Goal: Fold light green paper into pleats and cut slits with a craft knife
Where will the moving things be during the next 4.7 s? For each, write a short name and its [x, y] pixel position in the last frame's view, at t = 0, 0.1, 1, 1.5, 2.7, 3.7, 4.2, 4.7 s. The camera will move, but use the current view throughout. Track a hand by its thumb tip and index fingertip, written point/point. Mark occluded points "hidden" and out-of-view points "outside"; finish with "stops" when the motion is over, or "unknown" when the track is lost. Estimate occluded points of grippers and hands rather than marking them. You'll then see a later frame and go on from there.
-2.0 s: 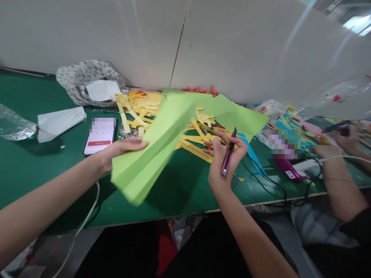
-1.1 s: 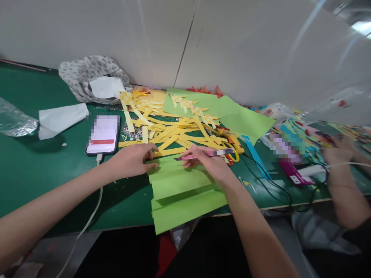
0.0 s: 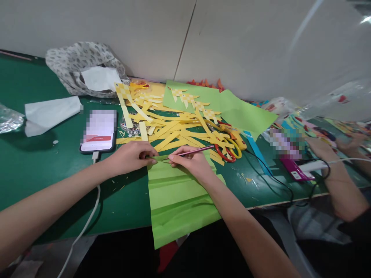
purple craft knife: [188, 153] [188, 153] [197, 152] [203, 152] [207, 151] stops
right hand: [168, 157]/[171, 157] [168, 157]/[170, 157] [176, 156]/[180, 156] [182, 155]/[186, 156] [188, 154]/[191, 154] stops

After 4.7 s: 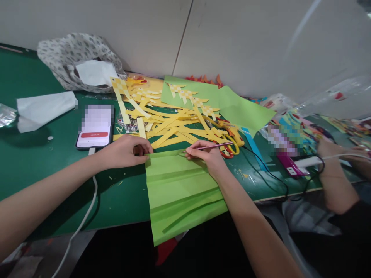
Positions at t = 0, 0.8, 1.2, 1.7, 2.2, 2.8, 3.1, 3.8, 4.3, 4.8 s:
purple craft knife: [206, 148] [180, 151] [184, 150] [192, 149] [199, 148] [188, 151] [184, 152] [197, 150] [181, 151] [189, 151]
left hand: [148, 158]/[150, 155] [146, 157]/[150, 157] [146, 158]/[150, 158] [146, 158]/[150, 157] [147, 158]/[150, 156] [149, 157]/[154, 151] [148, 158]/[154, 148] stops
right hand: [185, 149]/[190, 151] [161, 153]/[166, 155] [165, 152]/[169, 154] [174, 151]/[177, 153] [182, 149]/[186, 150] [168, 151]/[172, 153] [165, 152]/[168, 154] [178, 150]/[181, 152] [162, 152]/[166, 153] [171, 151]/[174, 153]

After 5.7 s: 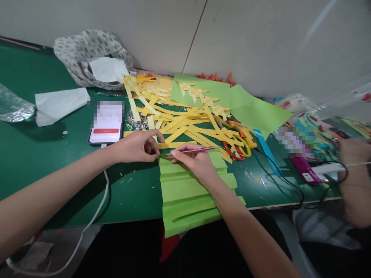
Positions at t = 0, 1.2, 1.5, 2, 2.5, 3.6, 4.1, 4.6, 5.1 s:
purple craft knife: [190, 151] [191, 152] [191, 152] [191, 152] [190, 154] [190, 154] [194, 154] [208, 149] [208, 150]
left hand: [157, 157]/[162, 144] [156, 157]/[161, 145] [156, 157]/[162, 144] [156, 157]/[163, 144] [156, 156]/[162, 145] [156, 157]/[161, 145] [156, 156]/[161, 144] [163, 157]/[159, 154] [166, 159]/[158, 156]
right hand: [171, 152]/[173, 153] [171, 152]/[176, 154] [171, 153]/[175, 154] [171, 153]/[174, 154] [170, 154]/[173, 155] [170, 155]/[173, 156] [174, 153]/[177, 155] [187, 150]/[191, 154] [190, 151]/[193, 153]

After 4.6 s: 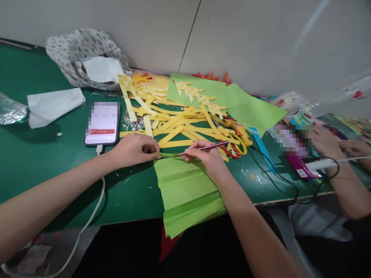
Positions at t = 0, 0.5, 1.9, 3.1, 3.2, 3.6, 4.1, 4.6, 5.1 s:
pleated light green paper sheet: [188, 193] [188, 194] [179, 110] [178, 118] [183, 116] [183, 121] [190, 123] [198, 131] [195, 141]
purple craft knife: [204, 148] [205, 149] [223, 155] [234, 145] [237, 146] [241, 141] [244, 140] [275, 137] [210, 143]
narrow light green paper strip: hidden hidden hidden [176, 153] [175, 150] [171, 136] [176, 144] [179, 151] [184, 166]
left hand: [160, 157]/[156, 154] [163, 158]/[155, 156] [170, 132]/[161, 127] [185, 151]/[182, 153] [185, 152]/[181, 144] [170, 133]/[167, 133] [176, 139]/[172, 143] [170, 132]/[167, 137] [180, 151]/[180, 149]
right hand: [183, 150]/[187, 153] [186, 150]/[189, 152] [208, 138]/[199, 140] [207, 133]/[228, 131] [211, 132]/[233, 128] [212, 132]/[234, 128] [220, 127]/[239, 127] [244, 123]/[271, 123] [189, 140]/[203, 137]

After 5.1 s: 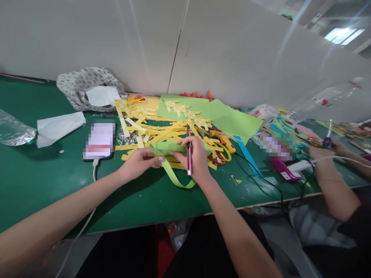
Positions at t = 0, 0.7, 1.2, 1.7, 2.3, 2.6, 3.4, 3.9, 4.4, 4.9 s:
pleated light green paper sheet: [177, 150] [217, 134] [178, 158] [173, 158] stops
purple craft knife: [189, 151] [242, 147] [184, 166] [172, 165] [188, 165] [173, 173] [172, 167] [167, 168] stops
narrow light green paper strip: [172, 175] [156, 138] stops
left hand: [165, 159]/[165, 158] [147, 135]/[148, 134] [162, 173]/[172, 158] unknown
right hand: [172, 149]/[182, 146] [223, 135]/[235, 141] [171, 161]/[175, 163] [163, 169]/[165, 165] [172, 159]/[166, 162] [161, 164]/[151, 170] [147, 170]/[157, 174] stops

